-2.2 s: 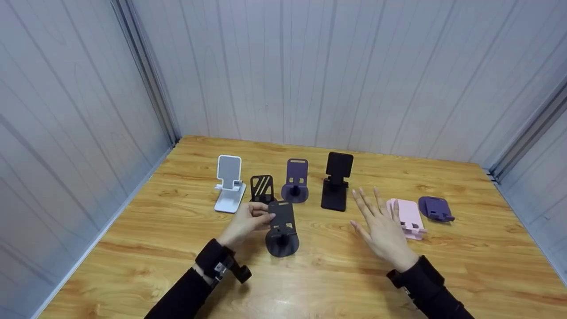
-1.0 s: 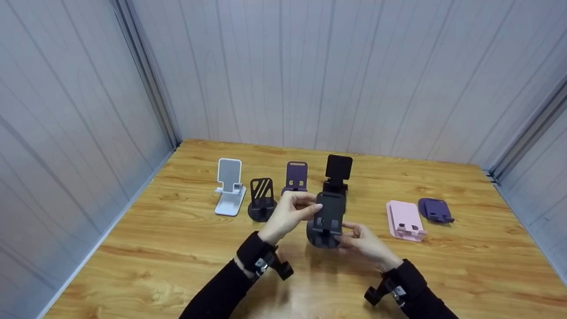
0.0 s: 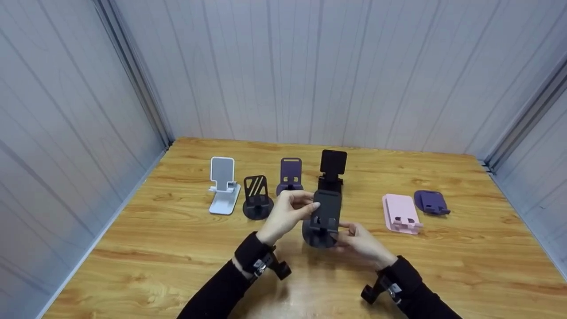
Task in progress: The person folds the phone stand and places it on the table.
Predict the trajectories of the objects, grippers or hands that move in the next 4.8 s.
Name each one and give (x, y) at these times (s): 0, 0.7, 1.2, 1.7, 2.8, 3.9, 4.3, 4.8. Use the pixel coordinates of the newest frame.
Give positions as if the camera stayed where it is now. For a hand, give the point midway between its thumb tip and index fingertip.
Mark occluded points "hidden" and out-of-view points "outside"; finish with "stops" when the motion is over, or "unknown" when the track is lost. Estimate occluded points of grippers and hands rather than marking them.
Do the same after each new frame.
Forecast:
dark gray round-base phone stand: (322, 219) (326, 217) (328, 217) (328, 215) (327, 219) (337, 213) (335, 211) (333, 210)
left hand: (316, 200) (315, 205) (316, 207) (316, 206) (316, 213) (323, 201) stops
right hand: (326, 229) (330, 226) (334, 223) (336, 220) (343, 210) (347, 208) (344, 208) (342, 206)

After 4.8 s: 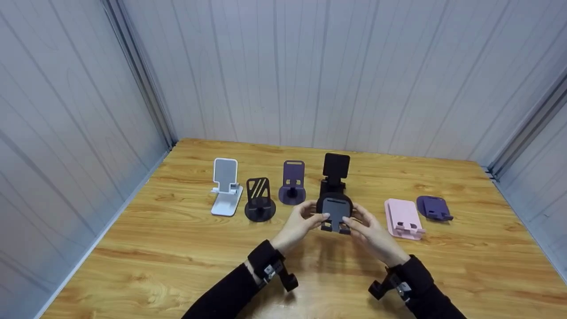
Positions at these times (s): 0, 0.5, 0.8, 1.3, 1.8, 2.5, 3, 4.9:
dark gray round-base phone stand: (335, 214) (335, 214) (335, 216) (336, 216) (338, 214) (378, 206) (440, 227) (444, 243)
left hand: (324, 209) (326, 211) (325, 214) (326, 215) (324, 204) (306, 194) (281, 198) (288, 199)
right hand: (344, 209) (343, 211) (341, 214) (341, 213) (344, 211) (387, 200) (448, 220) (445, 215)

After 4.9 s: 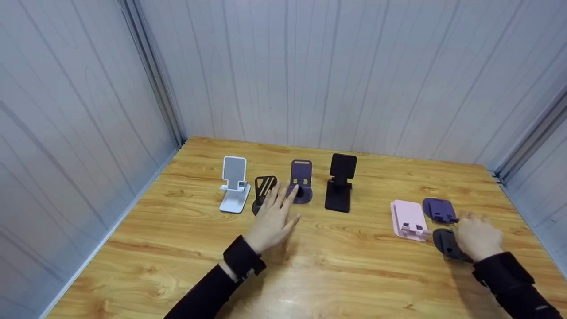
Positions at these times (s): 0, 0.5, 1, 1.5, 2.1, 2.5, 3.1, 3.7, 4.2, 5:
black rectangular-base phone stand: (340, 183) (340, 183) (340, 183) (340, 183) (342, 183) (342, 186) (348, 188) (353, 190) (358, 197) (354, 201)
left hand: (295, 198) (311, 192) (332, 169) (335, 161) (331, 163) (333, 165) (339, 166) (345, 167) (347, 172) (342, 177)
right hand: (451, 217) (406, 203) (381, 205) (378, 206) (376, 208) (375, 209) (372, 211) (370, 209) (360, 218) (354, 223)

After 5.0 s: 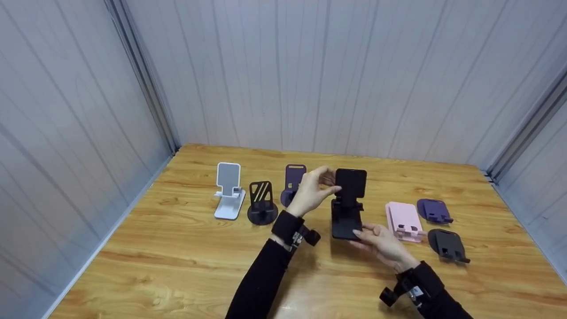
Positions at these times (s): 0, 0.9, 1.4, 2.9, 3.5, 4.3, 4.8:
black rectangular-base phone stand: (348, 204) (353, 203) (353, 202) (358, 212) (360, 208) (357, 208) (356, 209)
left hand: (336, 181) (342, 179) (341, 179) (353, 197) (352, 197) (340, 200) (340, 202)
right hand: (350, 226) (357, 225) (354, 224) (359, 221) (363, 215) (368, 208) (368, 211)

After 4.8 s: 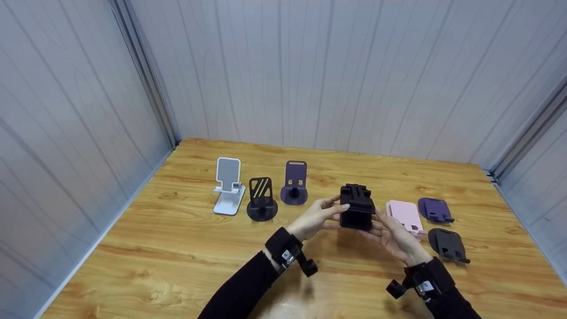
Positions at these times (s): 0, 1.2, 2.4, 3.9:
black rectangular-base phone stand: (356, 207) (354, 202) (364, 214) (365, 217)
left hand: (341, 199) (339, 202) (327, 198) (326, 202)
right hand: (368, 209) (362, 213) (369, 219) (382, 216)

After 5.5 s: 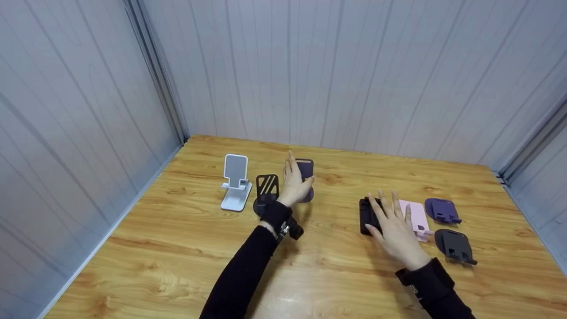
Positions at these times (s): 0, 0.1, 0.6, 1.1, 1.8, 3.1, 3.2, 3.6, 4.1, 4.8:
purple round-base phone stand: (304, 180) (304, 180) (304, 181) (313, 181) (328, 182) (345, 191) (346, 192) (346, 195) stops
right hand: (366, 210) (365, 210) (362, 211) (359, 213) (355, 209) (345, 199) (346, 199) (347, 201) (349, 201) (353, 199)

